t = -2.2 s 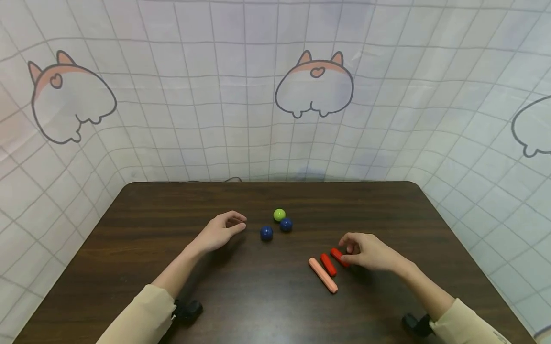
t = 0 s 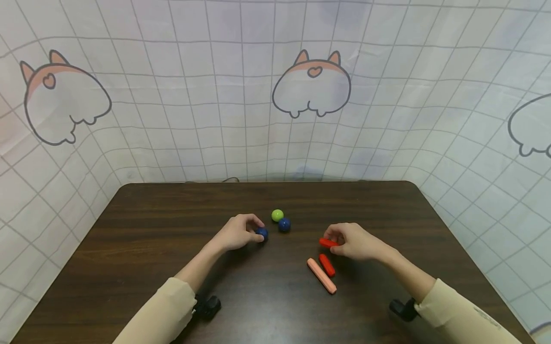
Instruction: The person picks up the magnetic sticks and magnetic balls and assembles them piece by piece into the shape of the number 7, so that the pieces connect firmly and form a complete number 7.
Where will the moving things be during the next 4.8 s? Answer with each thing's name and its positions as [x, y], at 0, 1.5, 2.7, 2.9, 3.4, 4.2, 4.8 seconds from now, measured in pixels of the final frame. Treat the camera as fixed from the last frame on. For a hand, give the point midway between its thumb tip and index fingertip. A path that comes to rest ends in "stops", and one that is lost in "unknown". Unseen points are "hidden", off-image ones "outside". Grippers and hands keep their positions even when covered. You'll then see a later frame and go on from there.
short red magnetic stick: [329, 244] [297, 237] [279, 238] [278, 239] stops
right hand: [325, 243] [296, 236] [280, 235] [279, 236] [279, 237] [285, 221] [282, 221]

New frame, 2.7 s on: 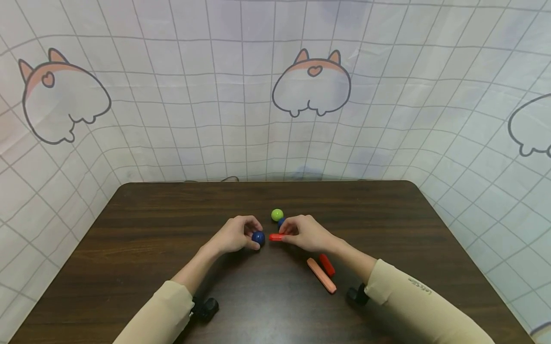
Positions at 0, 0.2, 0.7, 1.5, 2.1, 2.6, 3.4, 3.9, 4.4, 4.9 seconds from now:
dark blue magnetic ball: [282, 223] [282, 223] [282, 223] [283, 223] [283, 223] [284, 224] [289, 223] [294, 223] [296, 225] [295, 228]
right hand: [280, 234] [279, 235] [279, 236] [285, 220] [282, 221] [282, 220] [287, 219] [291, 220] [294, 223] [293, 226]

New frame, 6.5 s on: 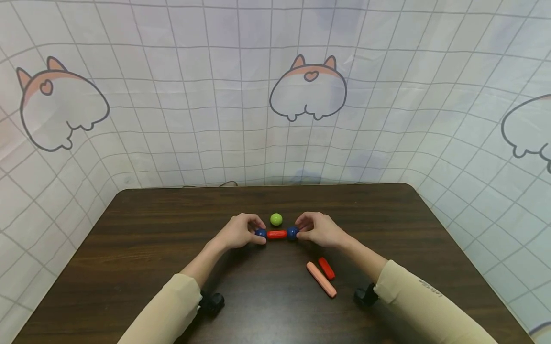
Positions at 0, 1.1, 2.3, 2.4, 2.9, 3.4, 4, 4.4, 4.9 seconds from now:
short red magnetic stick: [326, 268] [326, 268] [327, 266] [327, 266] [327, 265] [327, 261] [325, 256] [320, 253] [313, 251]
right hand: [296, 228] [317, 246] [320, 258] [320, 258] [321, 258] [321, 255] [318, 249] [314, 247] [308, 245]

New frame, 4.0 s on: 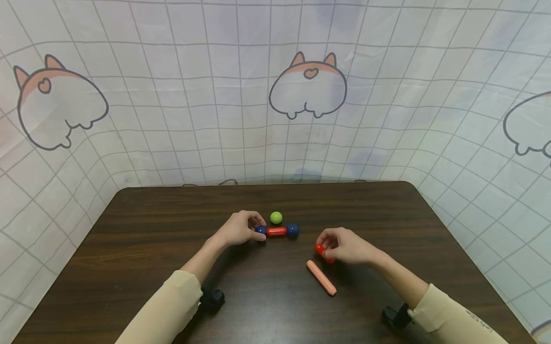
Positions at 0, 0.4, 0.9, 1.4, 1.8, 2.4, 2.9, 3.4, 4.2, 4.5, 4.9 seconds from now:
short red magnetic stick: [325, 254] [320, 252] [313, 250] [305, 251] [298, 254] [287, 260] [280, 267] [272, 273] [261, 282] [258, 286] [248, 295]
right hand: [318, 247] [314, 246] [308, 244] [300, 245] [293, 249] [282, 254] [275, 260] [268, 266] [259, 274] [254, 276] [252, 279]

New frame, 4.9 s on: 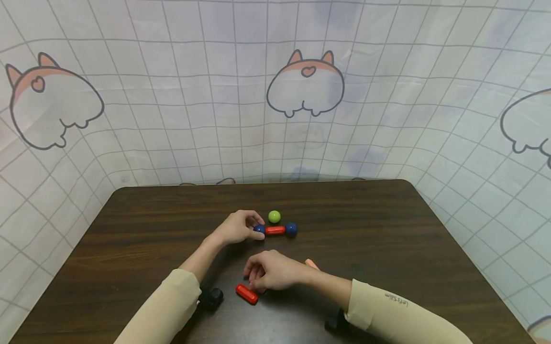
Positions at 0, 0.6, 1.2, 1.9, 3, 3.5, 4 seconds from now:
long pink magnetic stick: [312, 265] [312, 265] [312, 265] [312, 265] [320, 276] [320, 273] [318, 270]
right hand: [249, 278] [253, 277] [268, 272] [296, 256] [308, 259] [307, 263] [304, 259]

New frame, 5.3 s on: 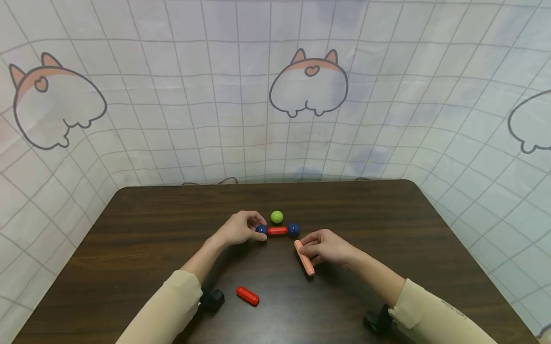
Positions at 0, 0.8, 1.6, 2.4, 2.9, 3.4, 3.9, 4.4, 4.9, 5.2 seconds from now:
short red magnetic stick: [248, 295] [248, 295] [248, 295] [248, 295] [248, 295] [248, 295] [248, 295] [251, 293] [260, 287] [264, 284]
long pink magnetic stick: [305, 258] [297, 250] [289, 251] stops
left hand: [266, 229] [266, 229] [266, 229] [255, 233] [252, 262] [255, 282] [254, 291] [255, 292] [263, 283] [269, 279]

